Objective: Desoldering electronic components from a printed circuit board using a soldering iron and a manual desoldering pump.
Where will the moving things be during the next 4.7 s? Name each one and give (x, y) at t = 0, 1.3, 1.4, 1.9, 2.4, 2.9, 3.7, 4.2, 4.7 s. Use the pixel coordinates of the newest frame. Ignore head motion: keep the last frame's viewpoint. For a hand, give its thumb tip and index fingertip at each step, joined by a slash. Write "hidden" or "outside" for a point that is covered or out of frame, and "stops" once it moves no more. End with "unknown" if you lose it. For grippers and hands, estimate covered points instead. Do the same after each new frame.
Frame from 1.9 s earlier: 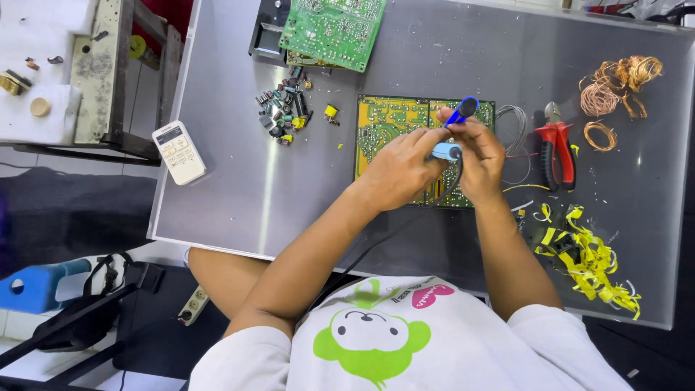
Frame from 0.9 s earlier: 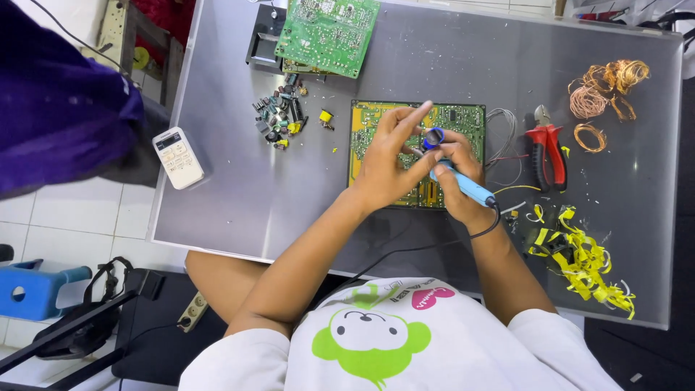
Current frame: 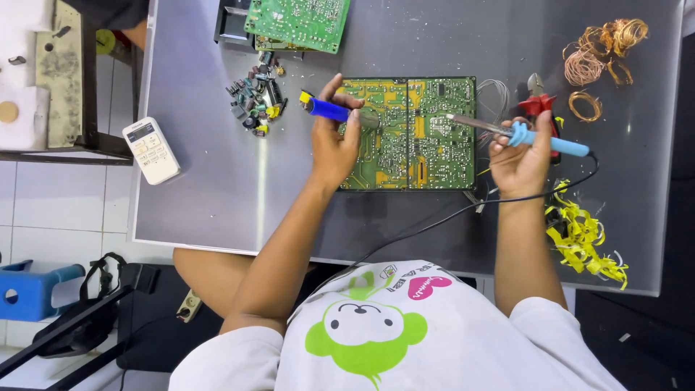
light blue soldering iron: (521, 134) (465, 145) (466, 146) (464, 148) (461, 149) stops
dark blue desoldering pump: (339, 113) (330, 113) (331, 112) (344, 109) (340, 106) (316, 100) (359, 106) (329, 106) (316, 106)
left hand: (355, 111)/(338, 77) (337, 110)/(328, 93) (339, 109)/(329, 91) (361, 107)/(356, 92) (308, 112)/(363, 103) (309, 90)/(315, 65) (373, 107)/(366, 78) (311, 108)/(352, 99) (311, 98)/(322, 83)
right hand: (550, 115)/(517, 119) (490, 132)/(467, 132) (492, 133)/(468, 133) (490, 135)/(466, 135) stops

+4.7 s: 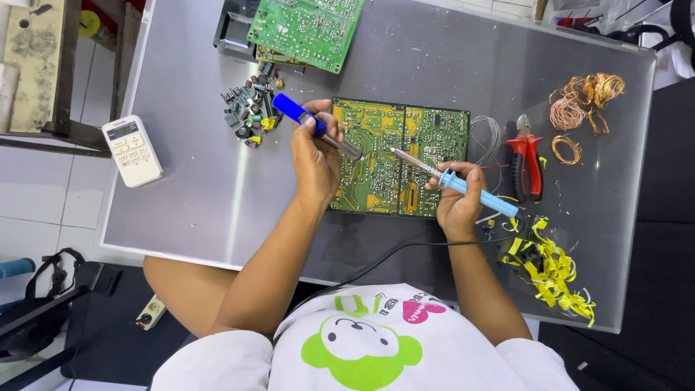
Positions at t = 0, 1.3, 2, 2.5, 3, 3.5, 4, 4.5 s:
dark blue desoldering pump: (317, 126) (367, 131) (312, 128) (319, 119) (327, 113) (337, 111) (343, 115) (355, 117)
left hand: (313, 118)/(325, 104) (371, 138)/(383, 117) (265, 126)/(331, 122) (313, 108)/(319, 93) (341, 112)/(327, 87) (349, 109)/(340, 88) (355, 115)/(349, 92) (370, 120)/(373, 102)
right hand: (477, 171)/(454, 169) (478, 173)/(454, 170) (475, 173)/(454, 168) (471, 173)/(455, 167) (457, 173)/(456, 166) (466, 174)/(458, 169) stops

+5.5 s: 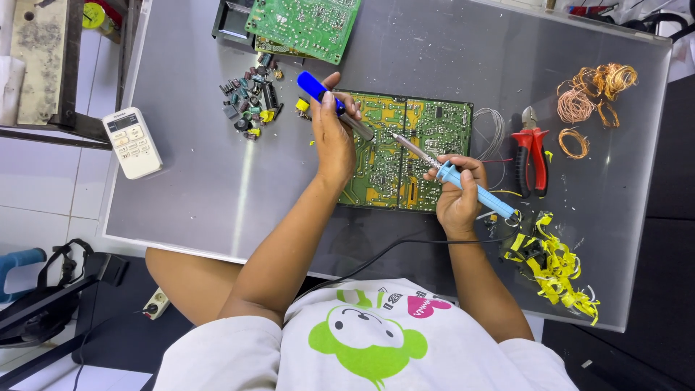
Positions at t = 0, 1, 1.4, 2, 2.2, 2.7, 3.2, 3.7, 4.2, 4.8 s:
light blue soldering iron: (448, 173) (449, 172) (449, 172) (449, 173) (449, 172) (449, 173) (448, 170) (439, 170) (431, 174) (433, 168)
dark blue desoldering pump: (336, 105) (373, 121) (345, 108) (341, 104) (346, 104) (355, 103) (371, 119) (321, 115) (316, 119) (325, 141)
left hand: (326, 94)/(335, 76) (385, 125)/(389, 103) (334, 95)/(365, 93) (336, 94)/(346, 75) (340, 95)/(351, 76) (359, 101)/(369, 83) (384, 123)/(389, 101) (286, 98)/(339, 101) (311, 111)/(315, 89) (337, 143)/(335, 121)
right hand: (469, 170)/(455, 163) (467, 170)/(456, 162) (466, 169)/(455, 161) (466, 169)/(454, 161) (466, 170)/(454, 162) (468, 170)/(456, 162) (461, 167)/(453, 159) (459, 169)/(446, 159) (444, 191)/(442, 173) (428, 198)/(432, 180)

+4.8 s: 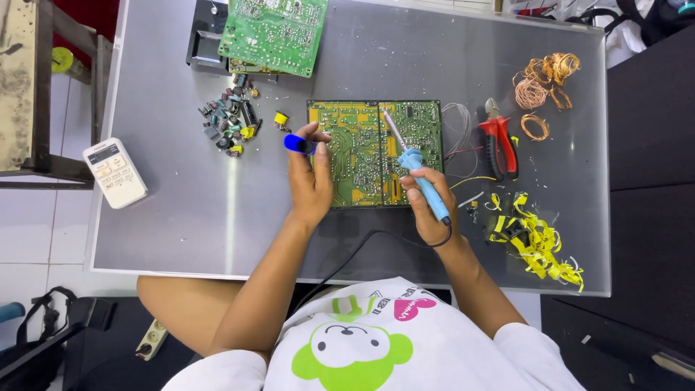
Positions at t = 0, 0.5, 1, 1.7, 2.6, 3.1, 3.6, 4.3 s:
light blue soldering iron: (412, 161) (444, 165) (453, 153) (480, 140) (408, 156) (414, 150) stops
dark blue desoldering pump: (307, 147) (285, 146) (267, 140) (259, 133) (292, 131) (328, 124) (310, 121) (318, 124)
left hand: (319, 147)/(315, 126) (296, 144)/(289, 125) (277, 135)/(268, 116) (264, 126)/(256, 110) (301, 124)/(292, 108) (340, 126)/(339, 105) (312, 114)/(330, 102) (332, 131)/(325, 108)
right hand: (411, 190)/(413, 173) (447, 189)/(445, 175) (449, 182)/(454, 161) (476, 174)/(483, 148) (454, 156)/(422, 147) (460, 158)/(430, 146) stops

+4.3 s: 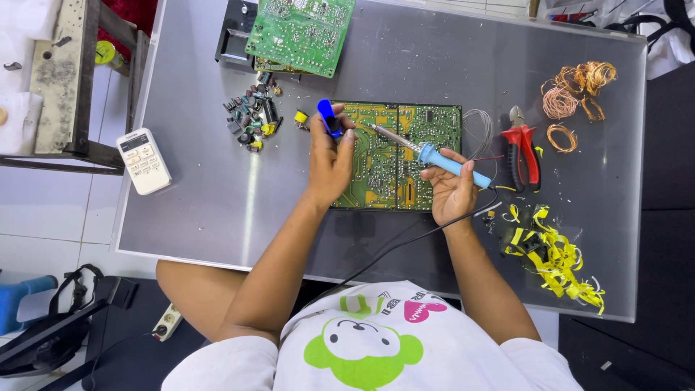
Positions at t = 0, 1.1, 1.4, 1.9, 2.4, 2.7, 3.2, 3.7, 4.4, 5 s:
dark blue desoldering pump: (333, 124) (315, 111) (329, 111) (309, 121) (311, 111) (319, 109) (330, 106) (315, 114) (290, 127) (309, 127)
left hand: (347, 132)/(341, 109) (326, 107)/(321, 87) (340, 109)/(336, 87) (272, 112)/(327, 121) (302, 102)/(313, 84) (310, 100)/(319, 81) (335, 105)/(338, 86) (304, 109)/(328, 99) (279, 117)/(290, 100) (301, 119)/(314, 103)

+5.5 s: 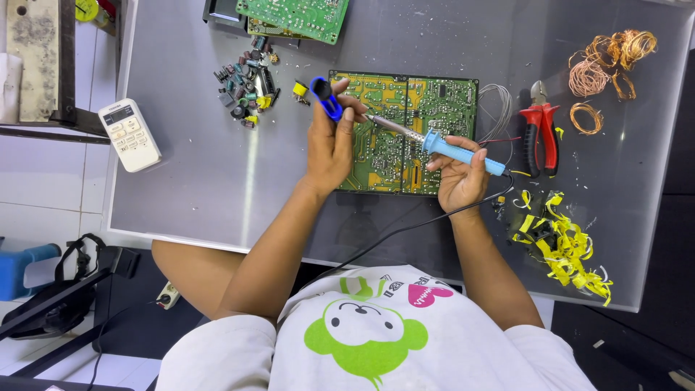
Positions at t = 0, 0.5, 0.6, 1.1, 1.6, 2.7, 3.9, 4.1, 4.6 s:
light blue soldering iron: (434, 142) (428, 150) (429, 151) (436, 146) (437, 144) (490, 128) (459, 141) (458, 143) (452, 143)
dark blue desoldering pump: (331, 105) (292, 109) (294, 105) (309, 99) (351, 111) (303, 104) (344, 101) (353, 105) (298, 108)
left hand: (348, 111)/(346, 83) (253, 96)/(308, 104) (273, 90)/(305, 88) (299, 91)/(317, 78) (365, 115)/(364, 90) (288, 91)/(302, 76) (359, 104)/(356, 78) (367, 110)/(365, 80) (248, 106)/(315, 103)
right hand: (486, 152)/(451, 139) (485, 152)/(446, 143) (484, 152)/(444, 144) (489, 153)/(449, 142) (491, 154)/(453, 140) (556, 125)/(504, 126) (522, 143)/(473, 137) (519, 143)/(471, 138) (516, 144)/(467, 133)

